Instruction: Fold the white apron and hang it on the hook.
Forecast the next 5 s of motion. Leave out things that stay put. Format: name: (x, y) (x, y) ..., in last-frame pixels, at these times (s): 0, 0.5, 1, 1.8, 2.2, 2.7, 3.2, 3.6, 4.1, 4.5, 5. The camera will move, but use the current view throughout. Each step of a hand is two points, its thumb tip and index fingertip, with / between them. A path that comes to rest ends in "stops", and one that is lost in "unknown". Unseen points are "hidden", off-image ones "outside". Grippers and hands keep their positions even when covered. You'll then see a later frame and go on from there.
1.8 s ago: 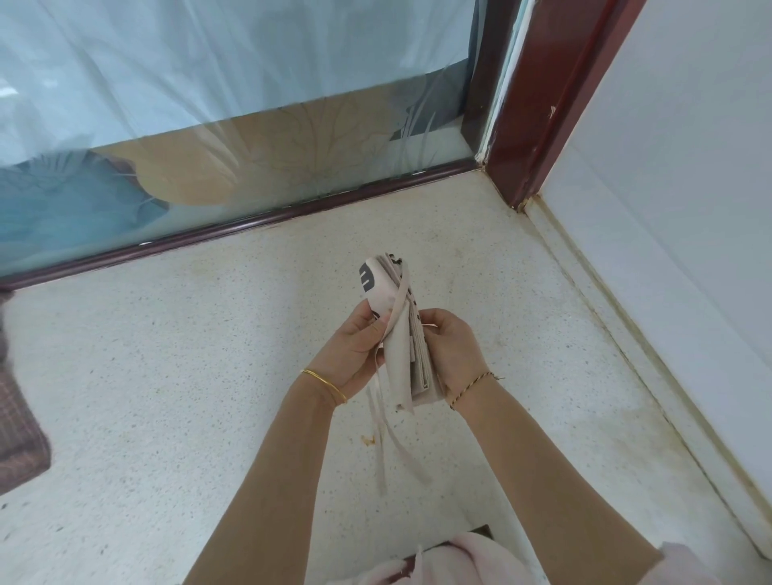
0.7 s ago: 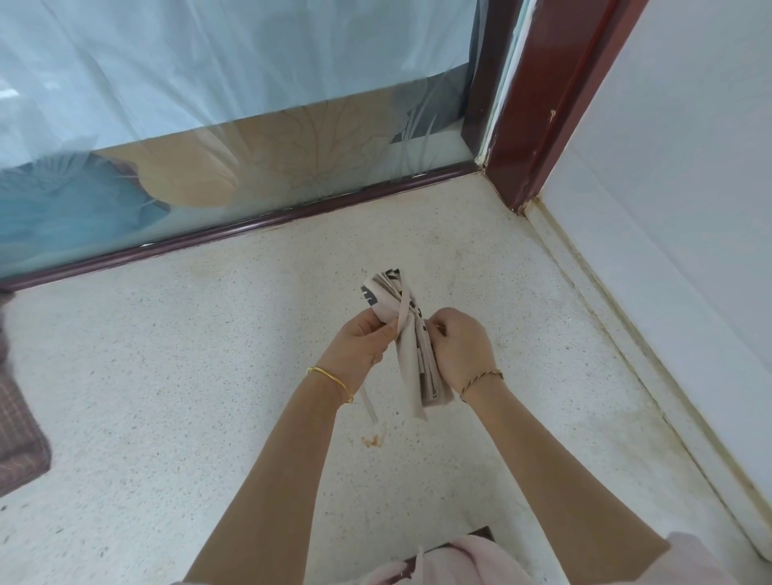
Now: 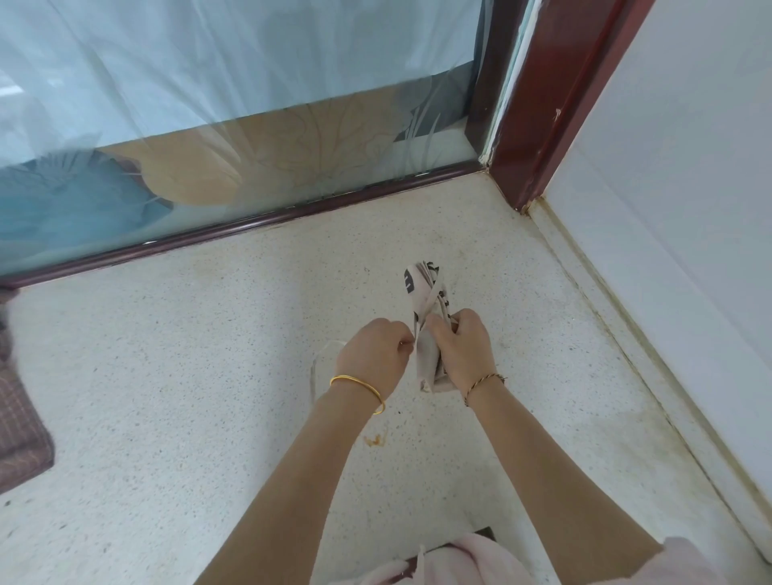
white apron with black print: (429, 326) (430, 358) (416, 400) (414, 346) (400, 399) (395, 409) (390, 411) (395, 411) stops
left hand: (405, 335)/(408, 339) (415, 340)/(416, 339) (415, 374)/(414, 376) (400, 342)/(392, 361) (393, 386)/(378, 403) (399, 389)/(388, 406) (394, 361)/(406, 370) (397, 396)/(415, 385) (399, 379)/(410, 389) (397, 373)/(401, 384) (398, 402)/(402, 395)
right hand: (430, 314)/(451, 331) (413, 356)/(433, 354) (412, 407)/(424, 384) (414, 341)/(435, 344) (409, 382)/(422, 391) (396, 395)/(396, 403) (394, 438)/(396, 401) (411, 399)/(401, 400) (421, 384)/(410, 379) (416, 379)/(418, 382) (423, 392)/(406, 377)

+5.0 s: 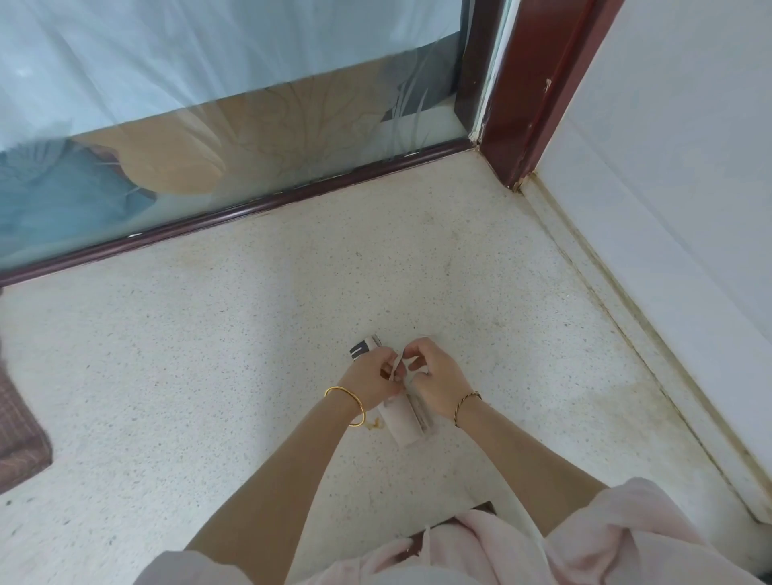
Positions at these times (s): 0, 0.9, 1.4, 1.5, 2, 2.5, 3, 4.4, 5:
white apron with black print: (396, 394) (390, 389) (400, 380) (401, 379) (404, 387) (400, 393) (406, 390) stops
left hand: (396, 385)/(399, 377) (383, 373)/(387, 374) (400, 359)/(394, 366) (412, 362)/(398, 369) (413, 372)/(408, 377) (410, 376)/(410, 378) (413, 386)/(410, 374) (397, 378)/(392, 380) (375, 380)/(368, 386)
right hand: (420, 374)/(402, 360) (418, 364)/(434, 380) (448, 367)/(459, 383) (444, 367)/(456, 384) (426, 332)/(415, 352) (423, 372)/(424, 375) (433, 375)/(419, 373) (419, 385)/(422, 386) (435, 387)/(434, 390)

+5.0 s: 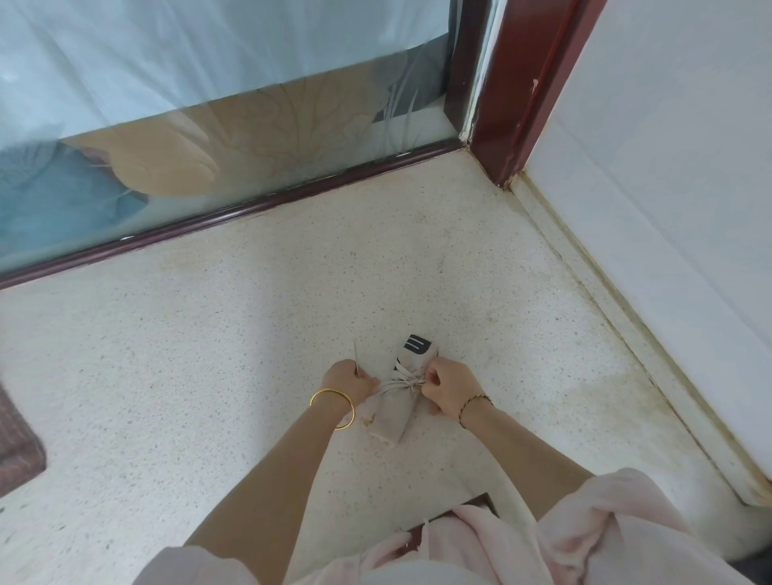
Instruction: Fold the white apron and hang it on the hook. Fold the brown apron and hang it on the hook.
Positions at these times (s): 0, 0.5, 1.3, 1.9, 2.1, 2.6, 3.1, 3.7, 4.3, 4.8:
white apron with black print: (403, 388) (430, 368) (713, 159) hidden hidden hidden hidden hidden hidden hidden
left hand: (371, 377)/(364, 383) (448, 388)/(419, 351) (716, 189)/(753, 129) unknown
right hand: (431, 382)/(430, 386) (440, 376)/(437, 374) (699, 200)/(666, 164) unknown

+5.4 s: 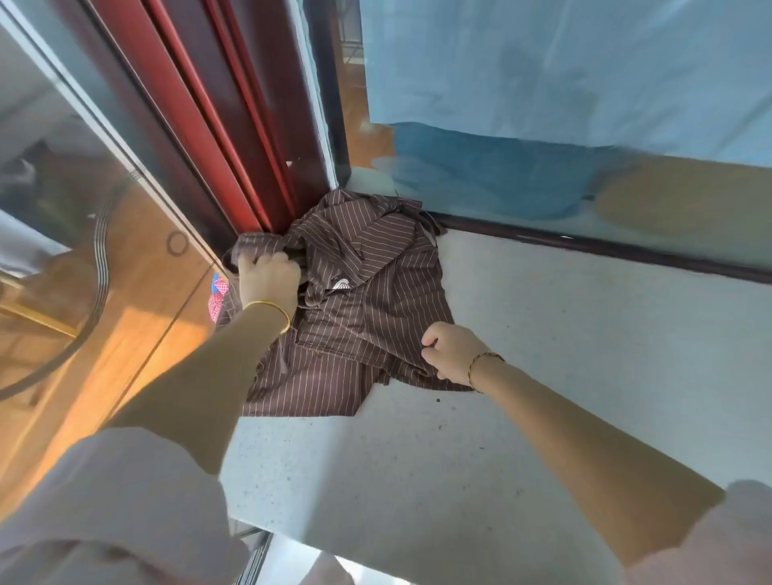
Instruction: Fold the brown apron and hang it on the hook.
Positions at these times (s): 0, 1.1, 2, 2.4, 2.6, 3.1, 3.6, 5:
brown striped apron: (362, 296) (448, 343) (524, 399) (557, 403) (570, 404) (621, 445) (556, 419) (523, 462)
left hand: (283, 279)/(292, 277) (624, 201)/(665, 168) (771, 382)/(755, 330) outside outside unknown
right hand: (430, 345)/(428, 342) (525, 327)/(546, 302) outside outside outside outside outside (737, 581)/(741, 564)

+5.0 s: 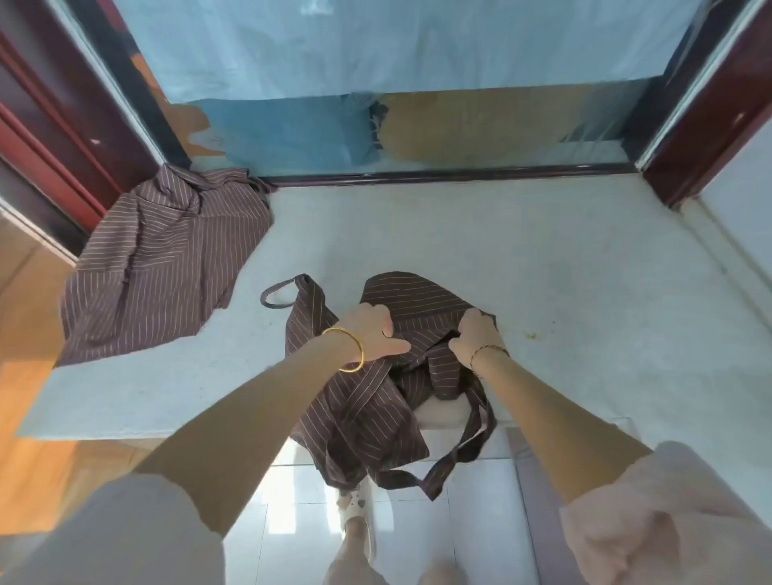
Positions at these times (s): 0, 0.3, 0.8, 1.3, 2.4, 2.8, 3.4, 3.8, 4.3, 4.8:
brown striped apron: (392, 368) (395, 368) (410, 373) (484, 450) (474, 506) (469, 462) (445, 319) (477, 303) (464, 332) (492, 337)
left hand: (407, 346)/(385, 345) (385, 343)/(383, 333) (363, 443)/(354, 434) (415, 385)/(436, 367) (383, 485)/(384, 483) (399, 364)/(410, 372) (419, 147)/(416, 118) (546, 205)/(541, 182) (480, 277)/(456, 251) (475, 267)/(460, 239)
right hand: (453, 343)/(459, 335) (468, 334)/(465, 332) (474, 434)/(478, 425) (581, 399)/(567, 382) (583, 520)/(572, 497) (564, 356)/(569, 364) (565, 227)/(549, 226) (673, 277)/(701, 286) (529, 283)/(538, 263) (529, 254)/(524, 233)

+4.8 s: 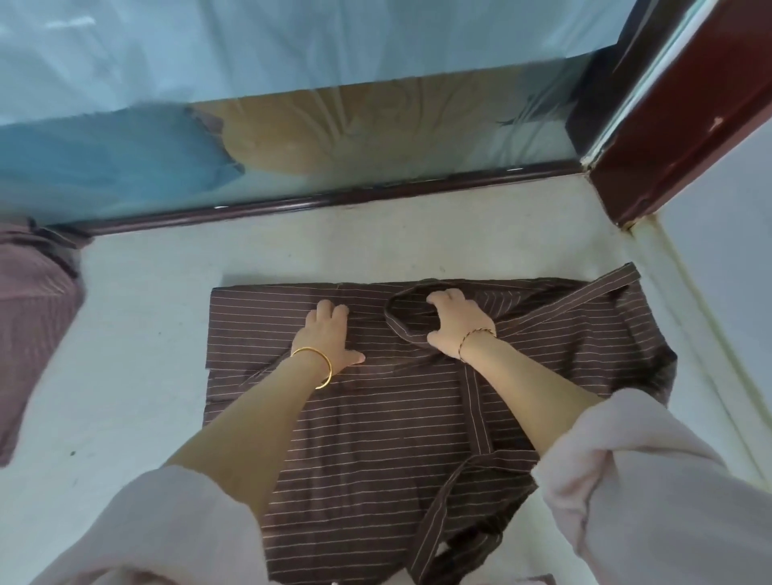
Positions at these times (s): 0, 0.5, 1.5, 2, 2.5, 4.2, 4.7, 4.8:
brown striped apron: (404, 416) (407, 403) (376, 349) (376, 349) (374, 373) (412, 422) (417, 427) (417, 427)
left hand: (366, 352)/(347, 307) (352, 339)/(352, 332) (319, 284)/(299, 258) (452, 423)/(429, 441) (466, 530)/(448, 496) (437, 545)/(444, 538) unknown
right hand: (435, 330)/(430, 294) (447, 307)/(448, 292) (422, 286)/(416, 263) (502, 368)/(495, 370) (509, 474)/(492, 462) (560, 452)/(544, 446) (530, 394)/(525, 394) (508, 357)/(497, 346)

